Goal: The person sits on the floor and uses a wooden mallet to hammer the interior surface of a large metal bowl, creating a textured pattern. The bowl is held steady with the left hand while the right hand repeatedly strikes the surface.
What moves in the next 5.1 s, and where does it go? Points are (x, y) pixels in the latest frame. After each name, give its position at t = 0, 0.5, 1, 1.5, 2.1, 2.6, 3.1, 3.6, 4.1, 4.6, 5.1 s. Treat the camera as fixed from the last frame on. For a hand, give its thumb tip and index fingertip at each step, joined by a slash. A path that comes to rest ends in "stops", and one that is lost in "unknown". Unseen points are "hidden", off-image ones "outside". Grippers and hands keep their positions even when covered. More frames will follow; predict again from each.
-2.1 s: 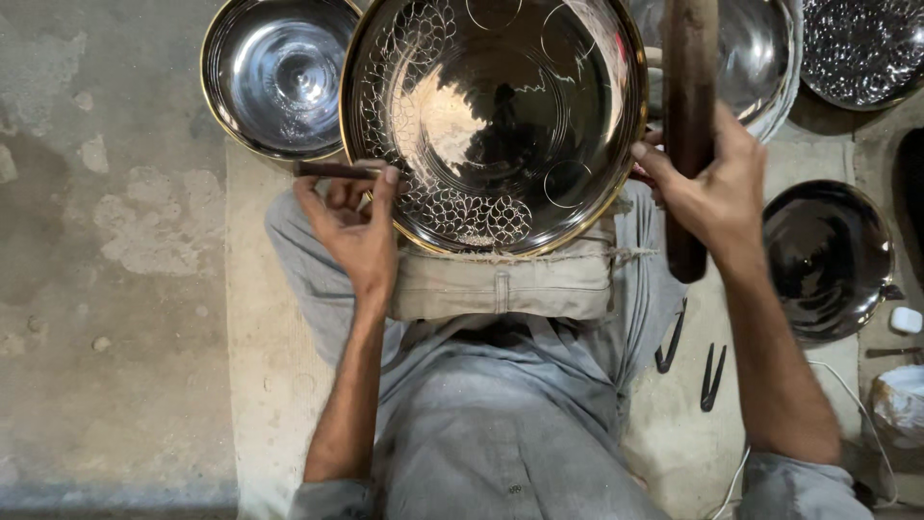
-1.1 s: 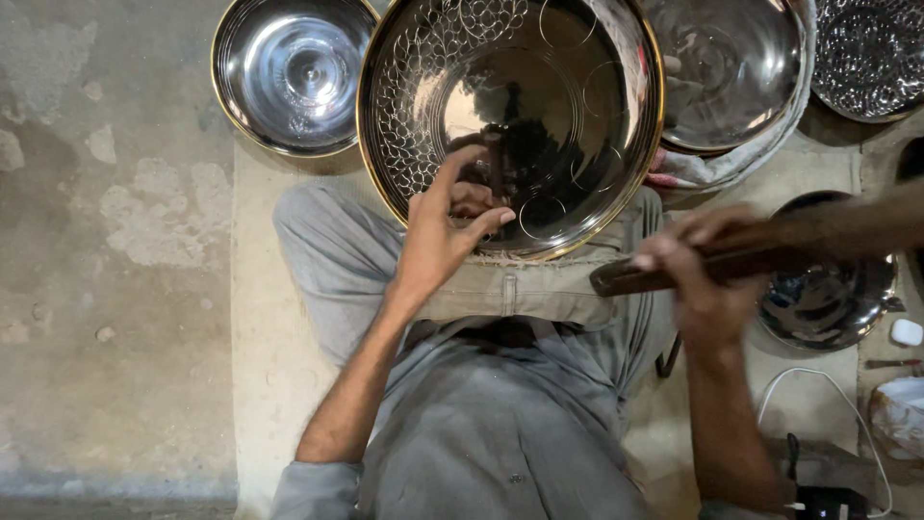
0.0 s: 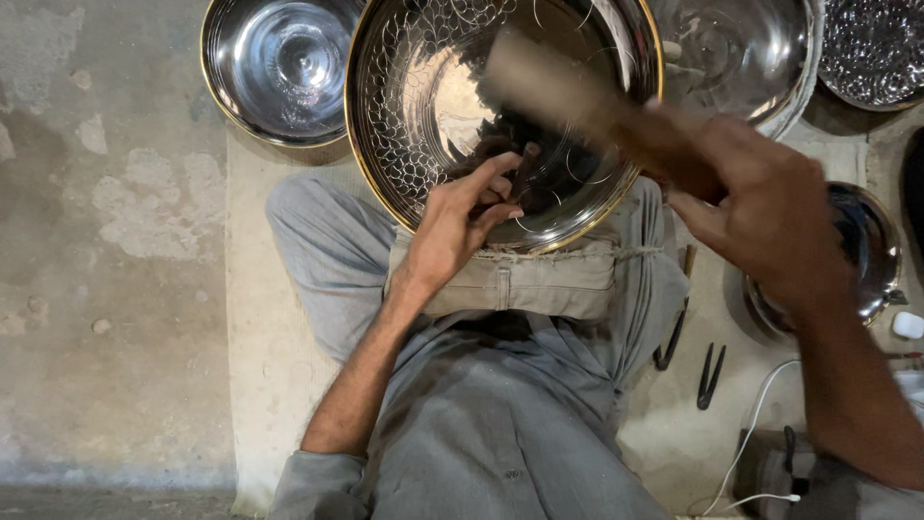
long wooden mallet: (621, 127) (624, 153) (628, 154) (625, 127) (606, 99) (626, 104) (642, 113) (645, 93) (630, 103) (637, 96) (637, 101)
small metal chisel: (523, 173) (533, 177) (538, 179) (527, 171) (508, 168) (482, 176) stops
left hand: (517, 215)/(516, 158) (525, 214)/(531, 154) (523, 218)/(535, 159) (518, 217)/(520, 158) (509, 208)/(502, 152) (502, 210)/(470, 160) stops
right hand: (661, 189)/(662, 112) (682, 211)/(654, 133) (685, 213)/(663, 135) (670, 181)/(658, 105) (649, 163)/(625, 79) (647, 146)/(590, 79) (668, 176)/(627, 83) (664, 135)/(636, 61) (640, 140)/(596, 71) (638, 126)/(591, 67) (633, 122)/(585, 79)

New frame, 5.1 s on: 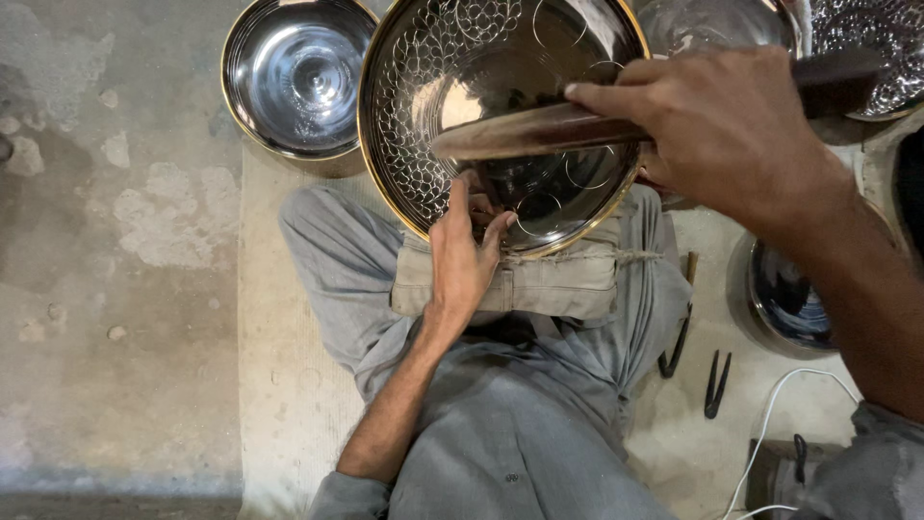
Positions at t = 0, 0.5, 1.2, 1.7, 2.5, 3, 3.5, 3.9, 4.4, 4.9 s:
long wooden mallet: (635, 113) (650, 126) (642, 174) (667, 234) (719, 279) (679, 272) (612, 285) (657, 306) (639, 250) (592, 110)
small metal chisel: (488, 188) (502, 181) (539, 189) (551, 208) (539, 183) (538, 228) (540, 237) (540, 232) (498, 184) (473, 177)
left hand: (509, 216)/(479, 169) (513, 212)/(491, 162) (528, 226)/(535, 169) (535, 237)/(566, 181) (525, 222)/(541, 164) (511, 241)/(557, 210) (509, 246)/(558, 222) (514, 243)/(555, 212) (503, 217)/(503, 165) (490, 212)/(462, 163)
right hand: (632, 133)/(585, 93) (647, 185)/(621, 100) (694, 230)/(676, 157) (689, 293)/(702, 223) (675, 306)/(703, 290) (624, 323)/(641, 316) (609, 340)/(633, 325) (618, 335)/(642, 318) (630, 317)/(661, 273) (645, 177)/(630, 87)

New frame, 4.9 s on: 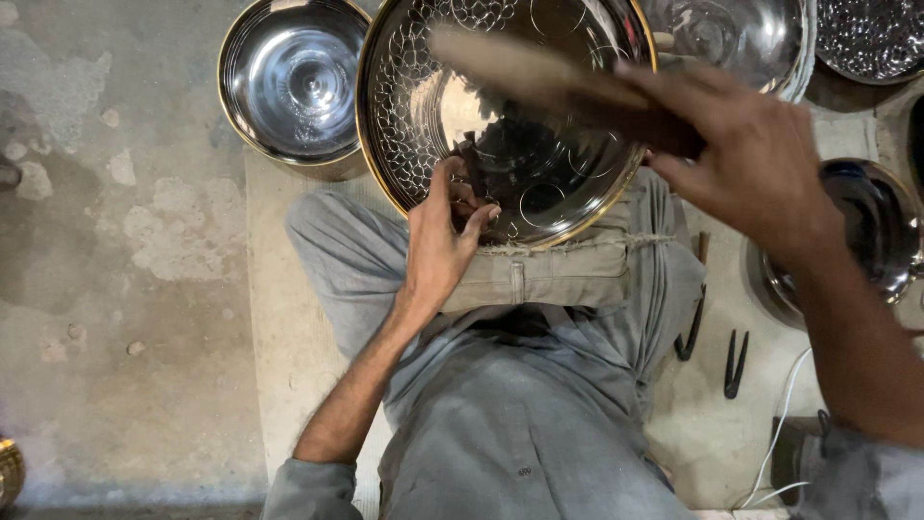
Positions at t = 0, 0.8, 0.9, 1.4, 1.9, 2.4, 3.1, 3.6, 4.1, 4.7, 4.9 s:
long wooden mallet: (592, 94) (600, 82) (611, 148) (633, 206) (650, 249) (659, 229) (642, 227) (633, 200) (653, 177) (568, 108) (544, 79)
small metal chisel: (475, 170) (498, 174) (508, 175) (532, 194) (544, 191) (553, 211) (547, 201) (543, 191) (490, 173) (474, 180) (469, 184)
left hand: (495, 205)/(463, 157) (502, 214)/(491, 157) (509, 218)/(505, 161) (513, 230)/(534, 177) (519, 224)/(545, 177) (524, 226)/(565, 193) (523, 227)/(556, 182) (528, 220)/(548, 164) (505, 198)/(485, 150) (501, 204)/(460, 166) (499, 206)/(457, 168)
right hand: (650, 158)/(629, 67) (651, 159)/(638, 66) (697, 197)/(650, 132) (683, 269)/(677, 196) (668, 310)/(681, 246) (657, 301)/(685, 260) (674, 296)/(685, 248) (678, 269)/(680, 214) (670, 262)/(693, 191) (645, 136)/(606, 75) (610, 123)/(574, 36)

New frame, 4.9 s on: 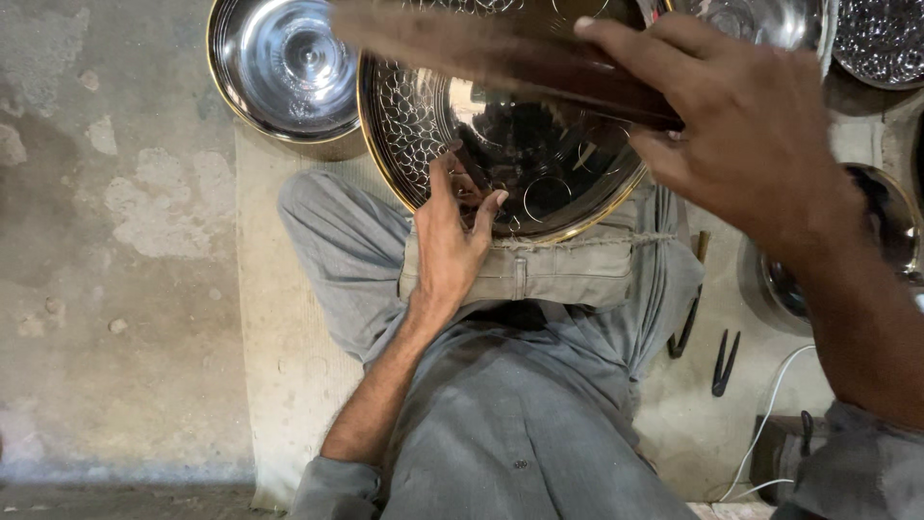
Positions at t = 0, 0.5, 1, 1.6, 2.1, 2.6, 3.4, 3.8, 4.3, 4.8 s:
long wooden mallet: (556, 66) (589, 84) (592, 105) (603, 79) (654, 120) (678, 238) (700, 239) (678, 266) (653, 253) (649, 153)
small metal chisel: (469, 170) (475, 170) (477, 172) (495, 160) (539, 174) (565, 197) (558, 211) (560, 216) (535, 170) (475, 168)
left hand: (499, 195)/(458, 154) (492, 198)/(464, 151) (491, 201)/(463, 155) (505, 196)/(487, 144) (526, 210)/(537, 153) (523, 222)/(564, 182) (527, 227)/(569, 191) (528, 225)/(570, 196) (501, 197)/(539, 148) (496, 201)/(463, 151)
right hand: (621, 117)/(592, 22) (664, 122)/(615, 38) (635, 126)/(588, 69) (651, 138)/(638, 52) (682, 205)/(698, 124) (666, 288)/(695, 217) (661, 298)/(700, 255) (663, 305)/(702, 260) (658, 317)/(684, 267) (687, 222)/(690, 151)

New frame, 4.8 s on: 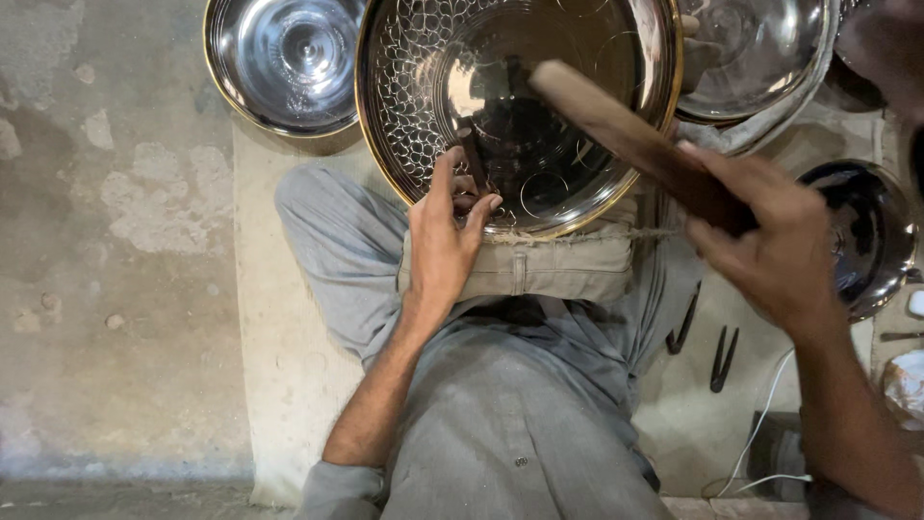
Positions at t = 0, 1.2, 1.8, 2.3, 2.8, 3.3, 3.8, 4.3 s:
long wooden mallet: (650, 149) (582, 50) (617, 88) (613, 92) (612, 48) (627, 100) (641, 60) (642, 88)
small metal chisel: (475, 163) (463, 175) (468, 171) (470, 173) (478, 166) (482, 169) (495, 163) (509, 162)
left hand: (495, 197)/(462, 146) (495, 199)/(456, 160) (500, 195)/(461, 163) (498, 196)/(461, 160) (503, 199)/(469, 147) (501, 203)/(470, 149) (501, 201)/(483, 143) (510, 202)/(499, 147)
right hand: (687, 219)/(690, 147) (629, 90)/(589, 25) (650, 96)/(602, 56) (651, 93)/(594, 64) (651, 96)/(620, 12) (667, 146)/(618, 70) (661, 142)/(655, 26) (676, 144)/(658, 54)

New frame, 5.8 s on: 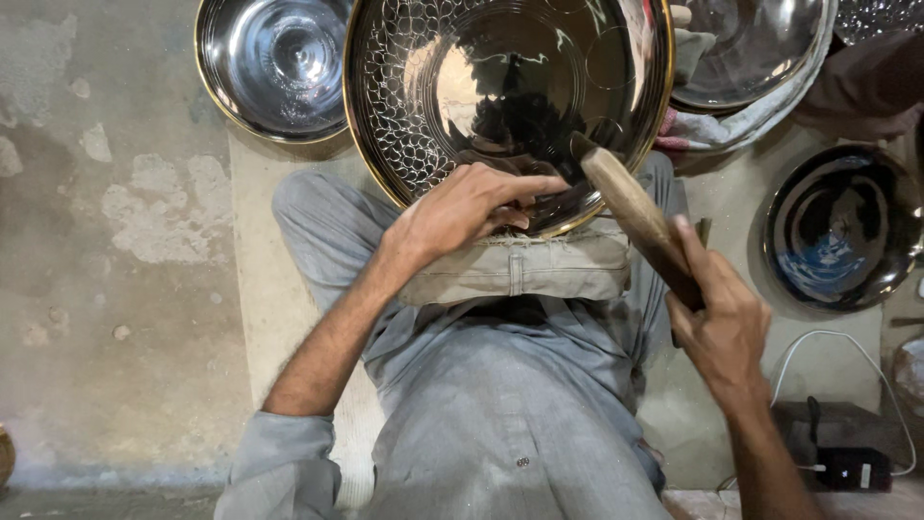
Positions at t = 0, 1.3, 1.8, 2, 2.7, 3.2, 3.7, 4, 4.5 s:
long wooden mallet: (647, 228) (737, 185) (658, 150) (703, 125) (670, 225) (666, 232) (638, 227) (678, 219) (676, 170)
small metal chisel: (556, 199) (528, 150) (539, 156) (539, 157) (562, 192) (563, 176) (563, 189) (562, 179) (550, 166)
left hand: (531, 224)/(569, 178) (522, 192)/(527, 129) (523, 197)/(539, 139) (522, 196)/(539, 138) (528, 209)/(577, 174) (527, 199)/(573, 155) (529, 208)/(577, 171) (524, 202)/(566, 158) (521, 200)/(553, 147)
right hand: (673, 285)/(685, 225) (679, 267)/(724, 221) (673, 231)/(701, 163) (693, 219)/(722, 140) (665, 277)/(689, 233) (646, 302)/(690, 249) (650, 296)/(670, 258) (658, 280)/(693, 246) (662, 238)/(701, 197)

